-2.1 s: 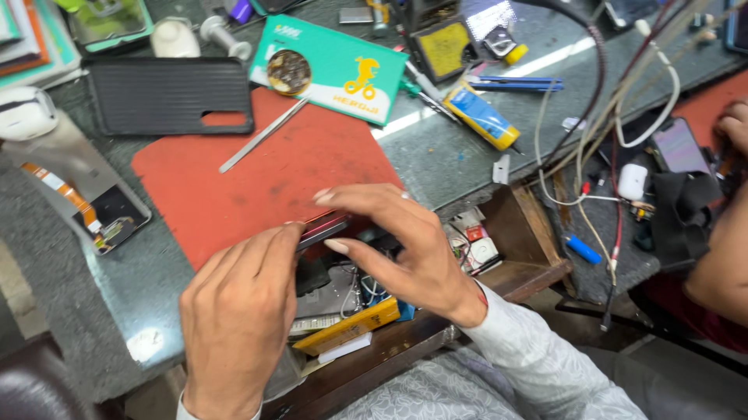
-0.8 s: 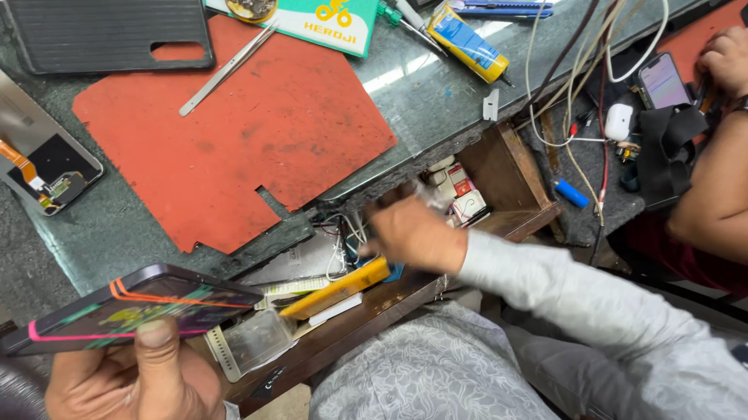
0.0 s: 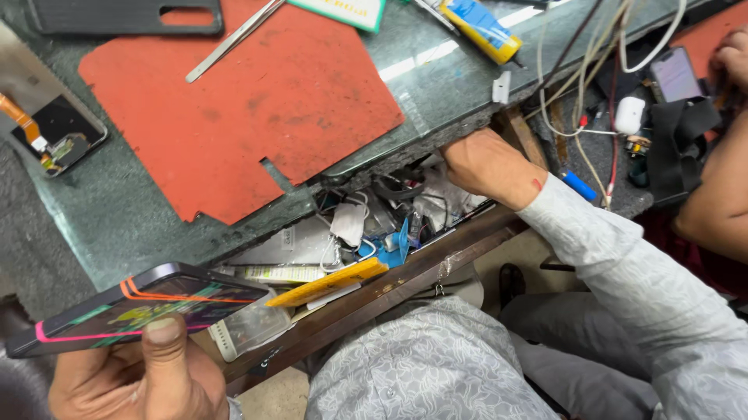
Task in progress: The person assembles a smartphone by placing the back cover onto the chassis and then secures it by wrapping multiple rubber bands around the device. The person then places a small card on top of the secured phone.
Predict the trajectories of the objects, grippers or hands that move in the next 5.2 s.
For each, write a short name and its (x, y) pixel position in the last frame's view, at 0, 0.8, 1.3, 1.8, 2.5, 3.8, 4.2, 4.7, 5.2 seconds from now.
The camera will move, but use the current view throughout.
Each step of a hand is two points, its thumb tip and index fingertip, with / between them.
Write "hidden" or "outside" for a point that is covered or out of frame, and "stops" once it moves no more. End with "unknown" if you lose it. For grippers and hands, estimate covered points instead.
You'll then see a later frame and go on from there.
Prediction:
dark smartphone: (138, 309) (174, 296) (228, 277) (247, 270) (228, 282) (222, 281) (220, 287) (222, 289) (300, 263)
pink rubber band: hidden hidden (455, 160) (487, 270) hidden hidden hidden hidden hidden
left hand: (167, 312)/(145, 301) (194, 299)/(169, 289) (239, 290)/(213, 268) (247, 282)/(232, 261) (236, 292)/(210, 267) (233, 292)/(207, 280) (231, 299)/(204, 280) (234, 301)/(207, 282) (289, 270)/(281, 254)
right hand: (450, 158)/(438, 142) (445, 176)/(450, 166) (477, 172)/(470, 174) (513, 270)/(499, 271) (405, 187)/(424, 165) (461, 173)/(462, 160) (444, 145)/(433, 131) (442, 173)/(448, 160) (459, 195)/(460, 189)

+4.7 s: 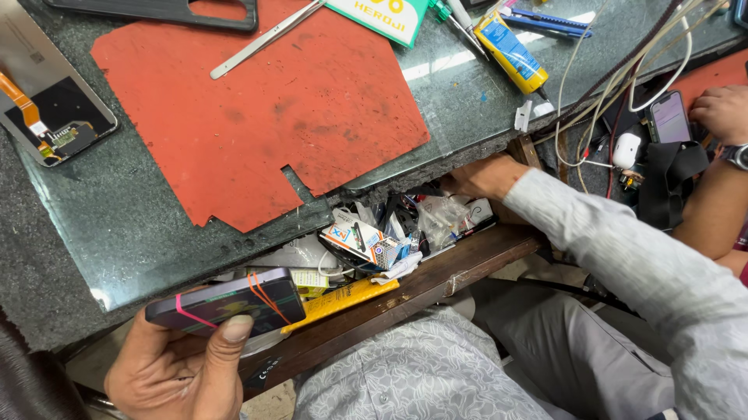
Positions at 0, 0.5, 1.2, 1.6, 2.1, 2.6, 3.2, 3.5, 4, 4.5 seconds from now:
dark smartphone: (227, 303) (318, 283) (290, 277) (275, 288) (285, 290) (279, 298) (284, 297) (285, 294) (289, 289) (295, 284)
orange rubber band: hidden (467, 231) (536, 219) hidden hidden hidden hidden hidden hidden hidden
long dark flat strip: hidden hidden hidden hidden hidden (367, 324) (371, 288) stops
crumpled clear plastic bag: (444, 217) (444, 217) (444, 217) (444, 217) (444, 217) (441, 234) (432, 219) (432, 219) (432, 219) (447, 246)
left hand: (239, 317)/(211, 295) (307, 290)/(298, 272) (289, 289)/(273, 262) (279, 297)/(258, 275) (284, 303)/(266, 279) (281, 306)/(263, 280) (280, 306)/(266, 284) (280, 306)/(266, 282) (284, 301)/(271, 278) (291, 296)/(277, 276)
right hand: (444, 191)/(450, 179) (479, 223)/(479, 216) (539, 218)/(531, 202) (480, 215)/(480, 211) (443, 191)/(446, 177) (338, 267)/(343, 216) (444, 170)/(432, 152) (434, 181)/(431, 157) (457, 205)/(472, 206) (420, 287)/(362, 247)

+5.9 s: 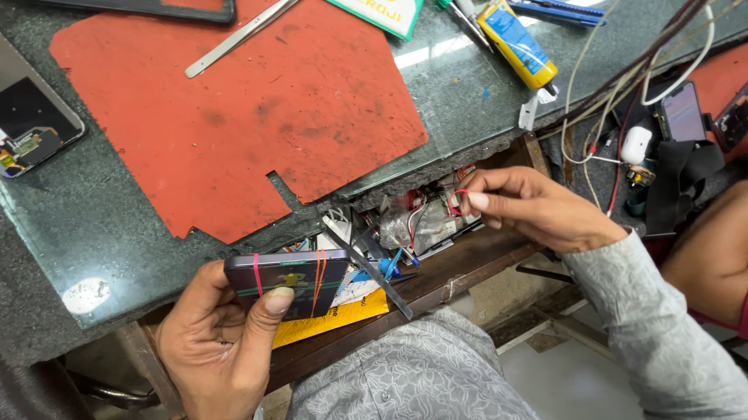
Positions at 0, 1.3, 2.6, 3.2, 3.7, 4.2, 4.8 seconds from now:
dark smartphone: (288, 281) (275, 293) (270, 284) (275, 293) (277, 286) (293, 300) (297, 298)
pink rubber band: (460, 201) (373, 223) (409, 214) (284, 330) (287, 284) (389, 266) (340, 278)
left hand: (281, 293)/(268, 271) (261, 304)/(248, 280) (250, 299)/(238, 273) (254, 322)/(265, 279) (252, 311)/(246, 286) (278, 312)/(265, 286) (283, 310)/(269, 293)
right hand: (471, 202)/(461, 212) (420, 236)/(443, 209) (681, 207)/(493, 215) outside/(311, 370) (372, 377)/(326, 309) (465, 287)/(465, 239) (416, 265)/(406, 260)

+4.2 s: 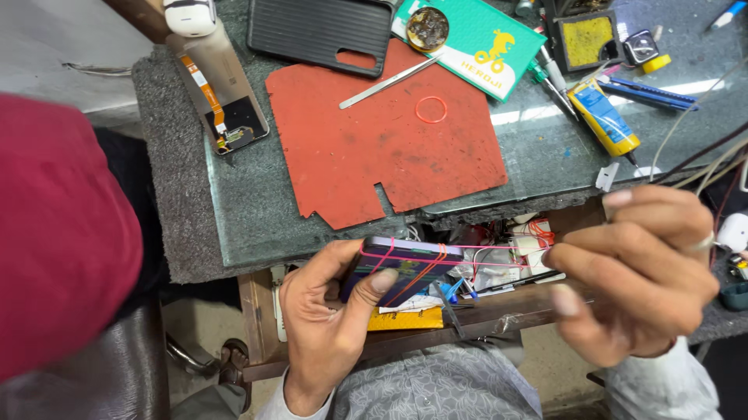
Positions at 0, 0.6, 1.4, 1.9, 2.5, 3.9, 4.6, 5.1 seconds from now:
dark smartphone: (401, 267) (402, 269) (397, 237) (399, 280) (379, 263) (383, 276) (367, 278) (361, 280)
pink rubber band: (485, 255) (445, 253) (330, 233) (394, 339) hidden hidden (301, 282) hidden
orange rubber band: (431, 110) (431, 110) (431, 110) (431, 110) (430, 194) (397, 259) (428, 243) (470, 262)
left hand: (389, 273)/(383, 252) (391, 275)/(383, 260) (361, 246)/(325, 211) (404, 271)/(399, 245) (383, 254)/(375, 236) (353, 293)/(370, 263) (373, 290)/(394, 260) (356, 285)/(350, 268)
right hand: (549, 283)/(555, 247) (509, 253)/(500, 254) (447, 236)/(465, 176) (436, 135)/(441, 113) (454, 202)/(458, 183) (441, 302)/(430, 229) (606, 218)/(418, 189) (699, 235)/(528, 233)

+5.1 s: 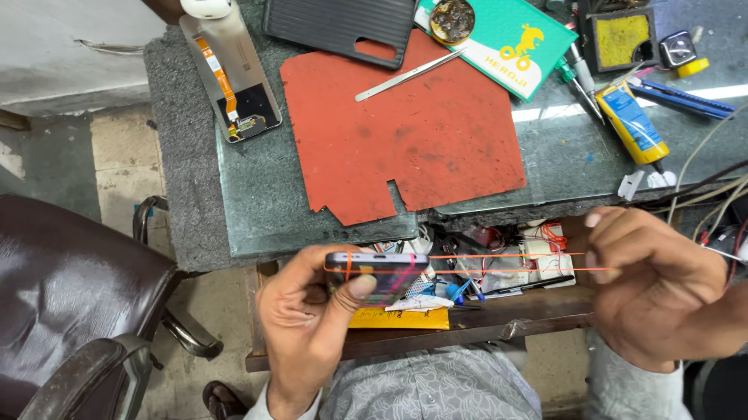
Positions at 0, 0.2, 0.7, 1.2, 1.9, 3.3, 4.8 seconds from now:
dark smartphone: (374, 274) (410, 292) (405, 261) (366, 262) (376, 270) (429, 287) (441, 260)
pink rubber band: hidden hidden hidden hidden (313, 271) (426, 348) hidden
orange rubber band: (491, 262) (478, 264) (410, 262) (418, 252) (450, 265) (431, 235) (394, 263)
left hand: (369, 279)/(363, 262) (397, 290)/(402, 273) (395, 272)/(405, 246) (364, 258)/(360, 245) (409, 287)/(419, 257) (426, 255)/(431, 235) (417, 271)/(414, 248)
right hand: (746, 248)/(551, 235) (670, 232)/(492, 227) (463, 419)/(442, 286) (495, 371)/(500, 254) (585, 354)/(452, 285) (487, 237)/(474, 214) (491, 264)/(503, 243)

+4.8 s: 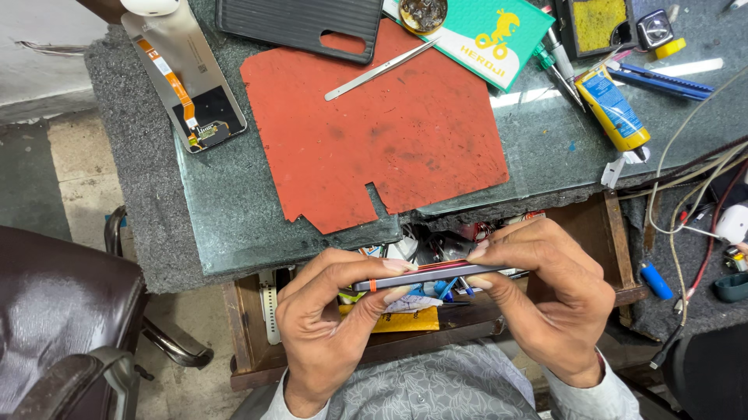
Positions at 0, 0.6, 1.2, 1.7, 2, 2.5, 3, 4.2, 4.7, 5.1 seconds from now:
dark smartphone: (423, 275) (414, 175) (396, 146) stops
pink rubber band: hidden (479, 128) (454, 102) stops
orange rubber band: (373, 286) (355, 217) (340, 190) (340, 192) (339, 193) (339, 192) (336, 190) (341, 192) stops
left hand: (398, 289)/(393, 266) (381, 217)/(370, 195) (364, 185)/(356, 160) (362, 188)/(354, 164) (362, 185)/(353, 162) (361, 187)/(352, 160) (358, 188)/(348, 162) (364, 188)/(353, 165) stops
right hand: (474, 276)/(487, 254) (488, 181)/(498, 153) (429, 160)/(423, 120) (401, 199)/(386, 158) (382, 203)/(371, 157) (381, 220)/(366, 177) (403, 184)/(391, 146) (420, 165)/(409, 124) (385, 204)/(370, 167) (387, 211)/(369, 177)

